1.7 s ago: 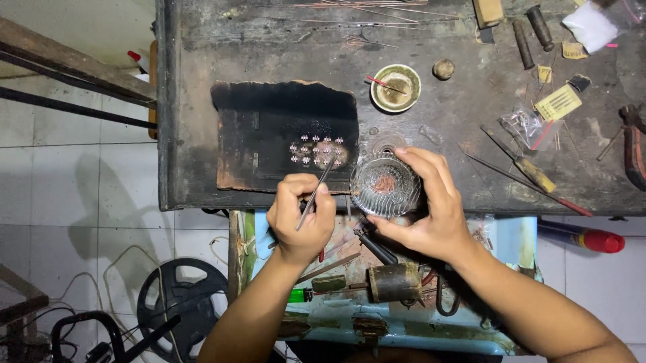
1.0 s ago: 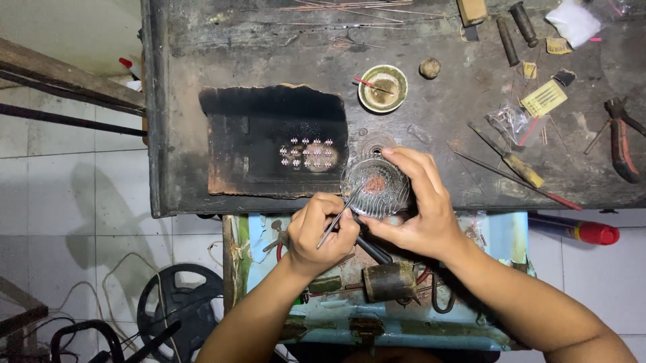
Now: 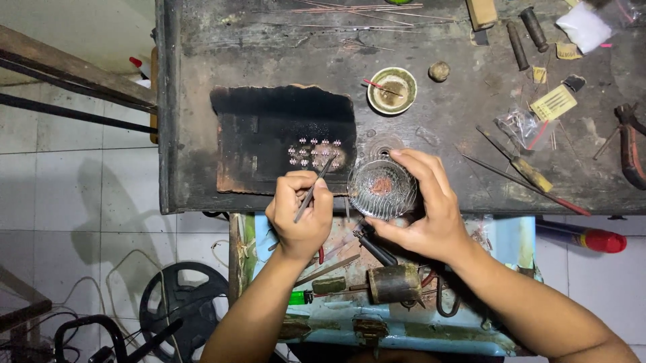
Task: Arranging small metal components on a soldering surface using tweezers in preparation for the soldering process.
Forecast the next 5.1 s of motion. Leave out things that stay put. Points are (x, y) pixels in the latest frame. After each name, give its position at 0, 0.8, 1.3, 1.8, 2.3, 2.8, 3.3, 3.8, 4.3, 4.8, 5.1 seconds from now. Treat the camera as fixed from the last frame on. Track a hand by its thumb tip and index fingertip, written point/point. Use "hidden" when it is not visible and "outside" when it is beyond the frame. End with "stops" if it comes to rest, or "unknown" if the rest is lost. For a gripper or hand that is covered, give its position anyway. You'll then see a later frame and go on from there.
metal tweezers: (315, 189) (347, 218) (349, 216) (303, 192) (306, 188) (345, 219) (350, 213) (302, 202) (301, 188) (312, 214) (351, 214)
left hand: (314, 176)/(312, 186) (354, 209)/(350, 218) (356, 207)/(352, 216) (303, 181)/(302, 192) (305, 177)/(303, 187) (352, 209)/(348, 218) (357, 203)/(352, 213) (309, 190)/(307, 200) (301, 177)/(299, 186) (322, 201)/(318, 209) (356, 206)/(353, 216)

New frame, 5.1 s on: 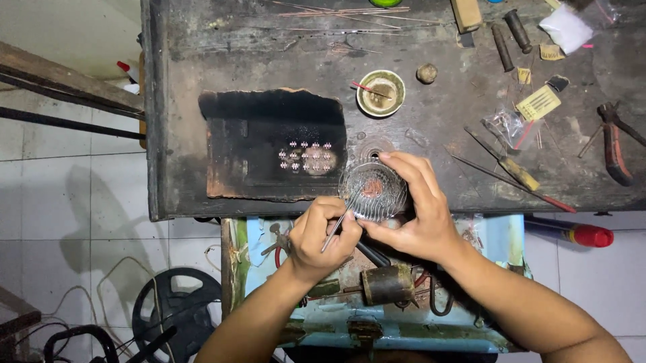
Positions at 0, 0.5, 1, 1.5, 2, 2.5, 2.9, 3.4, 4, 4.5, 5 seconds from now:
metal tweezers: (342, 217) (344, 218) (317, 222) (284, 193) (284, 192) (283, 195) (283, 194) (331, 225) (340, 221) (337, 220) (336, 217)
left hand: (348, 209)/(345, 219) (353, 209)/(348, 218) (326, 210)/(322, 218) (283, 181)/(284, 192) (285, 181)/(284, 190) (283, 182)/(284, 193) (283, 182)/(283, 193) (343, 212)/(337, 221) (349, 211)/(345, 221) (346, 209)/(342, 219) (345, 207)/(341, 217)

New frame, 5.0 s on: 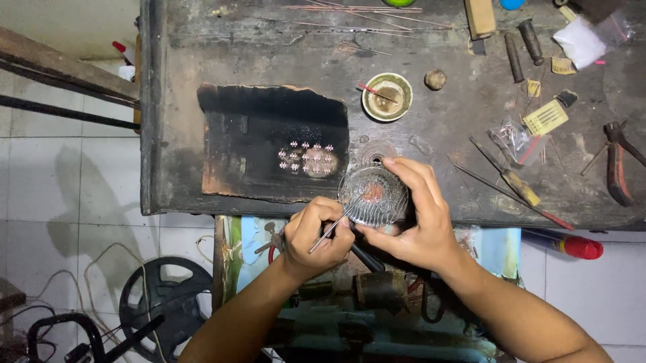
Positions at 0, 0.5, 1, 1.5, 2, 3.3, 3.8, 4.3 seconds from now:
metal tweezers: (335, 223) (279, 198) (272, 195) (271, 196) (271, 196) (272, 191) (270, 196) (328, 233)
left hand: (344, 214)/(339, 223) (282, 184)/(281, 198) (273, 181)/(273, 193) (273, 182)/(272, 194) (272, 182)/(273, 194) (270, 178)/(272, 188) (273, 181)/(272, 192) (339, 220)/(336, 229)

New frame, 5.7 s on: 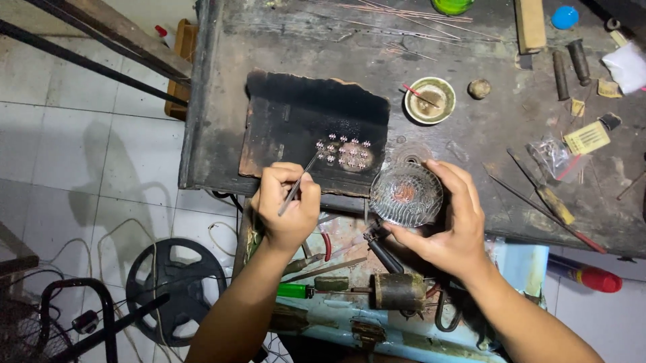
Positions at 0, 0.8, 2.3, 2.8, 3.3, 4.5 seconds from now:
left hand: (299, 173)/(297, 186) (305, 170)/(306, 180) (305, 168)/(303, 179) (294, 163)/(296, 173) (296, 163)/(296, 172) (301, 168)/(301, 180)

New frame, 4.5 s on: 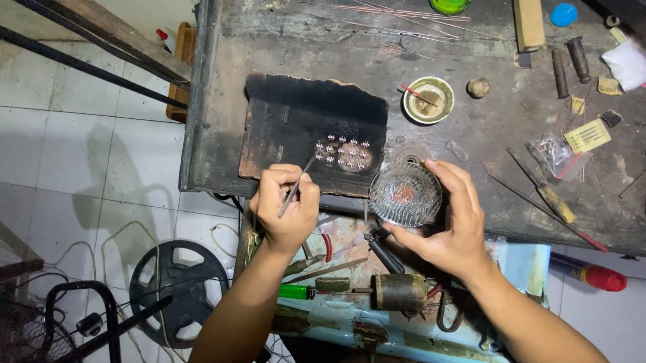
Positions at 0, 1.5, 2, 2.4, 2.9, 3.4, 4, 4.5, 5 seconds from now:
metal tweezers: (297, 186) (336, 223) (372, 222) (373, 219) (295, 189) (298, 183) (370, 231) (374, 226) (359, 229)
left hand: (297, 172)/(298, 183) (349, 208)/(344, 216) (383, 212)/(376, 222) (382, 210)/(378, 220) (297, 177)/(296, 190) (297, 171)/(296, 182) (382, 222)/(376, 230) (384, 216)/(378, 224) (372, 215)/(366, 222)

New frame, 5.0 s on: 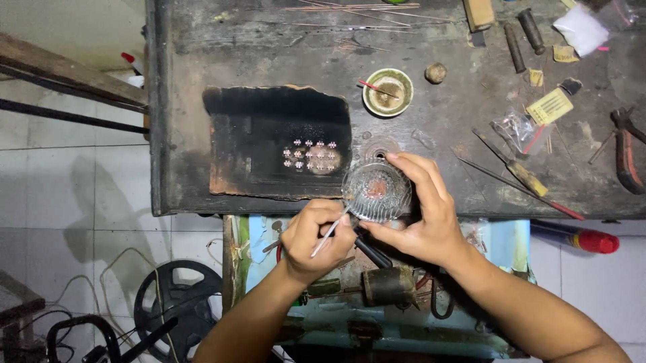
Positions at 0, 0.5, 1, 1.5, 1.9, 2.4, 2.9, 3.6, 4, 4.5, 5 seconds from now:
metal tweezers: (332, 228) (261, 191) (264, 189) (289, 214) (346, 224) (348, 219) (298, 210) (276, 182) (277, 180) (340, 230) (341, 225)
left hand: (344, 212)/(339, 220) (259, 179)/(259, 191) (261, 179)/(261, 190) (299, 203)/(292, 214) (357, 216)/(349, 216) (356, 212)/(348, 215) (310, 199)/(303, 200) (278, 171)/(275, 177) (280, 171)/(275, 177) (353, 220)/(342, 222) (352, 215)/(345, 220)

